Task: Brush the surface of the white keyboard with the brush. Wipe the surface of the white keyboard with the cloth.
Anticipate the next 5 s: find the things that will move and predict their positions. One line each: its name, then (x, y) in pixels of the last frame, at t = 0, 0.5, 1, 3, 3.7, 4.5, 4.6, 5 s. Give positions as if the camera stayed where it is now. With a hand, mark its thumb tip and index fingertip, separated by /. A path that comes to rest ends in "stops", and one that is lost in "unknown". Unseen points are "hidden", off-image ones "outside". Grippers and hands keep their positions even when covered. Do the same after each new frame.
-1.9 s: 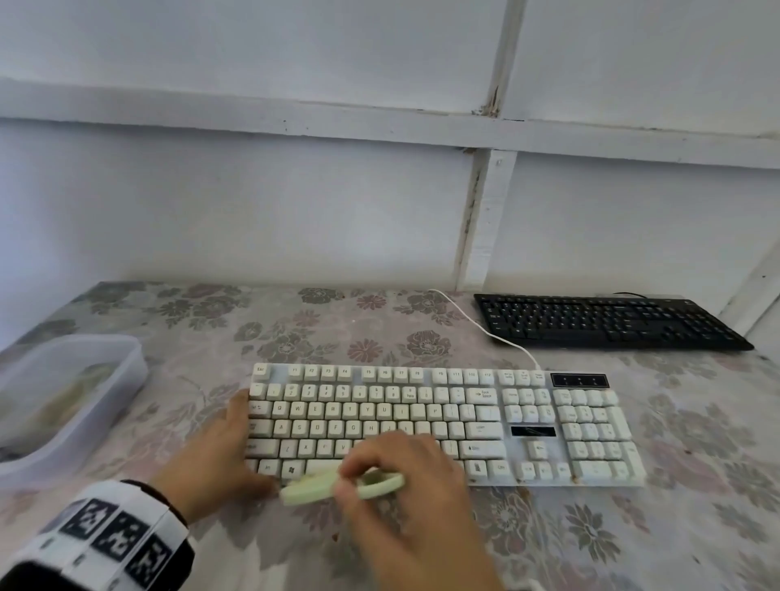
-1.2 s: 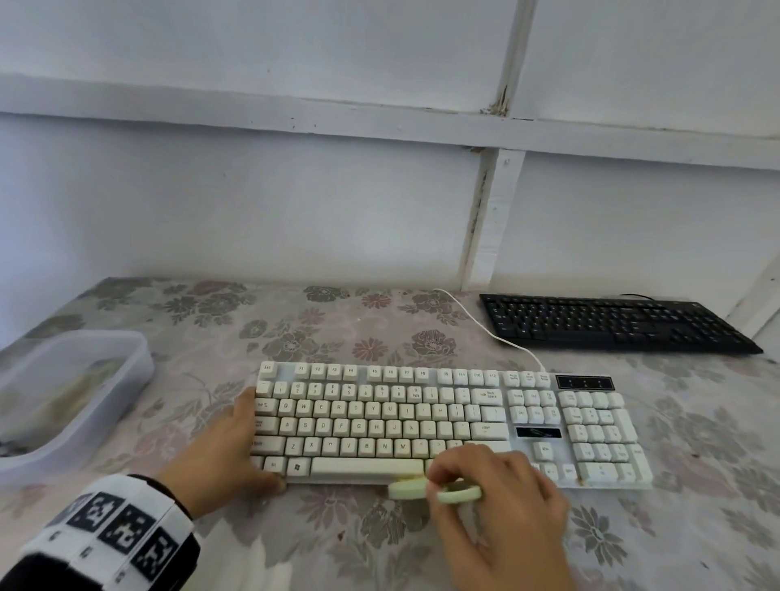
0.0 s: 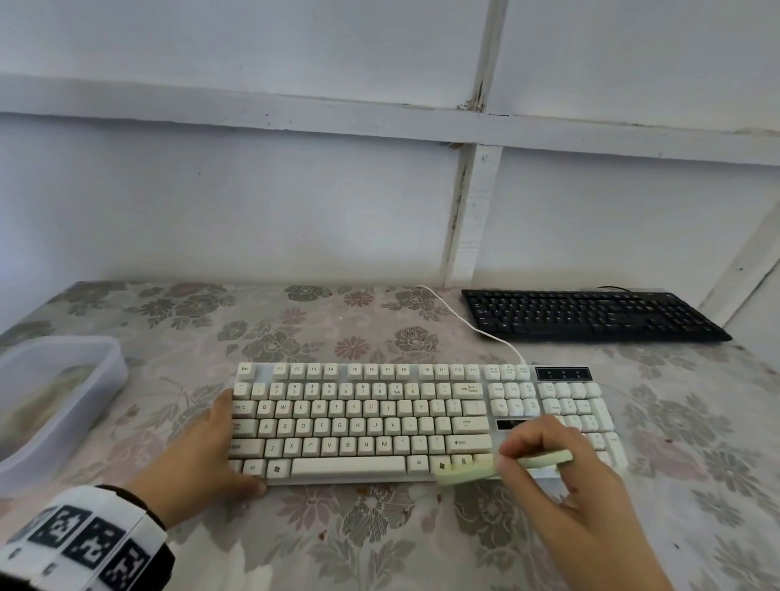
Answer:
green hand brush with yellow bristles: (485, 469) (544, 463) (596, 453) (734, 435) (639, 448) (52, 346) (2, 351) outside
left hand: (272, 483)/(247, 381) (270, 488)/(247, 385) (271, 491)/(245, 385) (267, 490)/(243, 413) (292, 485)/(254, 394) outside outside outside
right hand: (488, 464)/(495, 460) (548, 458)/(556, 459) (621, 444)/(628, 442) outside/(738, 428) (742, 472)/(658, 414) (92, 279)/(100, 281) (23, 276)/(40, 281) outside

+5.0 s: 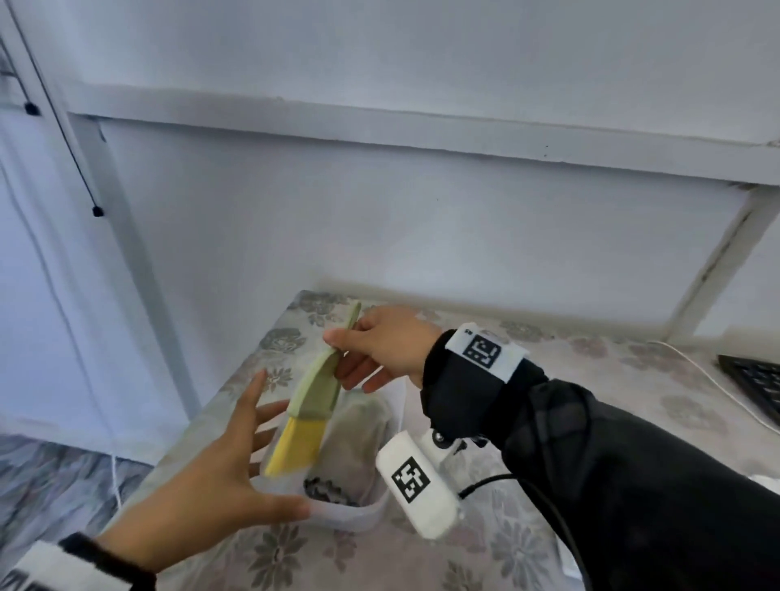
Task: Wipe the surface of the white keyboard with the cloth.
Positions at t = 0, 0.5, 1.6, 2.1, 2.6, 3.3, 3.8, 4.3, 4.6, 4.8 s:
green hand brush with yellow bristles: (313, 402) (304, 431) (317, 435) stops
grey cloth: (351, 451) (351, 451) (377, 393) (693, 424) outside outside (719, 478) (577, 431) (574, 435) (572, 437)
left hand: (318, 511)/(269, 362) (310, 507)/(264, 355) (311, 517)/(302, 395) (417, 496)/(386, 347) (690, 581)/(616, 423) (691, 559)/(596, 426) (663, 583)/(593, 444) (629, 575)/(569, 429) stops
right hand: (322, 332)/(336, 358) (317, 367)/(342, 393) (382, 340)/(381, 343) (649, 369)/(655, 348) (757, 452)/(710, 434) (771, 443)/(730, 441) (739, 490)/(688, 452) (576, 420)/(568, 421) (572, 440)/(565, 430) (580, 442)/(562, 430)

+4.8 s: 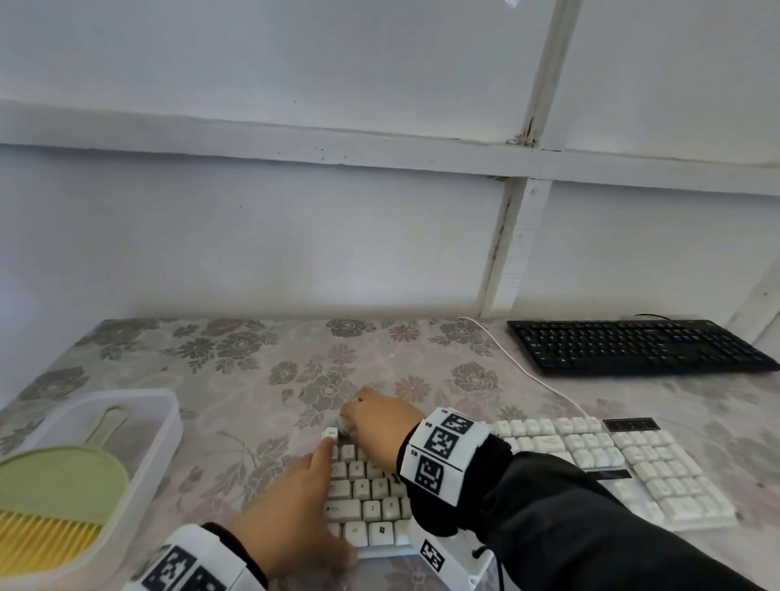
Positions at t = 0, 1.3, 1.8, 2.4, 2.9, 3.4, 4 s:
grey cloth: (345, 425) (486, 447) (483, 454) (338, 417) (412, 424) (551, 420) (363, 427)
right hand: (357, 427)/(349, 419) (492, 452)/(475, 423) (484, 465)/(471, 435) (345, 409)/(349, 412) (396, 415)/(420, 429) (537, 409)/(563, 421) (360, 415)/(379, 425)

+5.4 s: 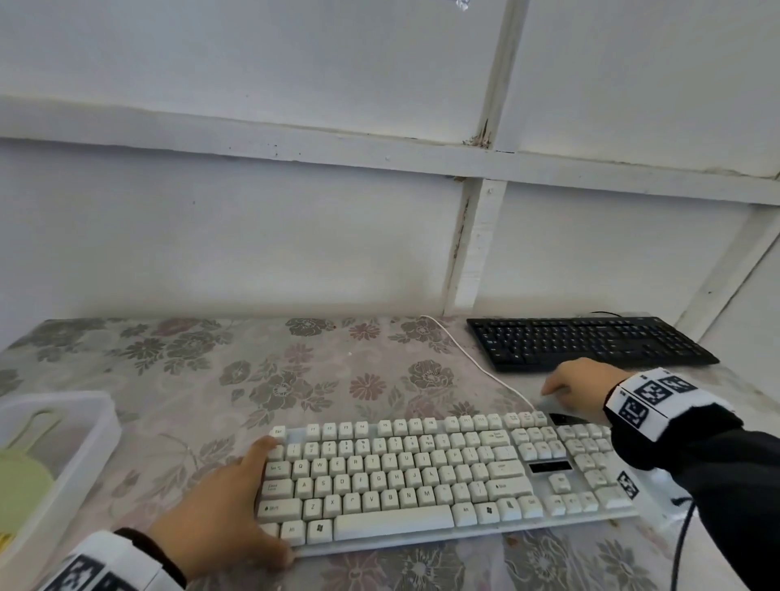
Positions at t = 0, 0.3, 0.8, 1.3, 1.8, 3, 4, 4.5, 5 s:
grey cloth: (551, 406) (465, 414) (284, 430) (294, 427) (359, 427) (375, 420) (495, 406) (443, 420) (395, 432)
right hand: (545, 395)/(543, 398) (563, 392)/(569, 401) (281, 422)/(295, 417) (295, 414)/(309, 414) (360, 417)/(358, 419) (375, 411)/(374, 417) (483, 401)/(485, 401) (433, 410)/(446, 425) (385, 426)/(389, 425)

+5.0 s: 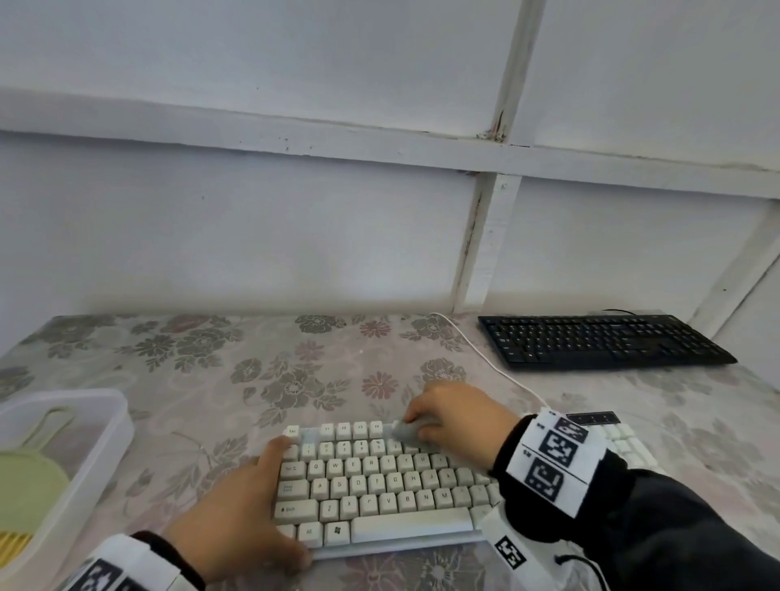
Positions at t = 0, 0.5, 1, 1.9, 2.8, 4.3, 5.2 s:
grey cloth: (411, 433) (510, 414) (542, 408) (595, 415) (592, 407) (381, 449) (361, 434)
right hand: (401, 427)/(404, 425) (512, 406)/(498, 404) (553, 405)/(534, 401) (595, 409)/(594, 420) (583, 400)/(595, 410) (377, 437)/(399, 453) (357, 424)/(373, 442)

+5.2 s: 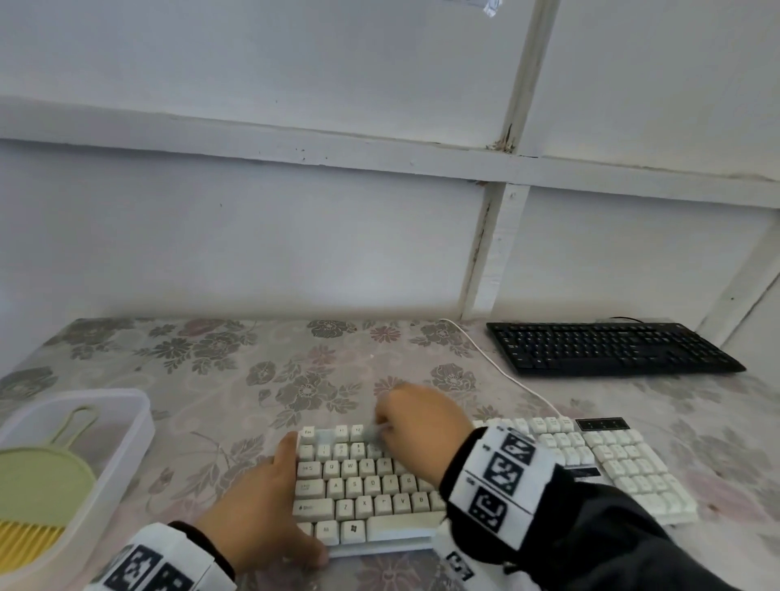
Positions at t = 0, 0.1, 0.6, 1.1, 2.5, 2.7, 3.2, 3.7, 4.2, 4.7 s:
grey cloth: (375, 435) (319, 445) (433, 450) (481, 451) (534, 432) (538, 446) (547, 439) (556, 441) (592, 439) (601, 445)
right hand: (372, 425)/(387, 443) (323, 436)/(334, 447) (432, 439)/(448, 462) (470, 435)/(478, 451) (534, 420)/(538, 442) (539, 429)/(537, 445) (555, 429)/(552, 446) (557, 428)/(547, 436) (598, 426)/(597, 447) (616, 436)/(601, 448)

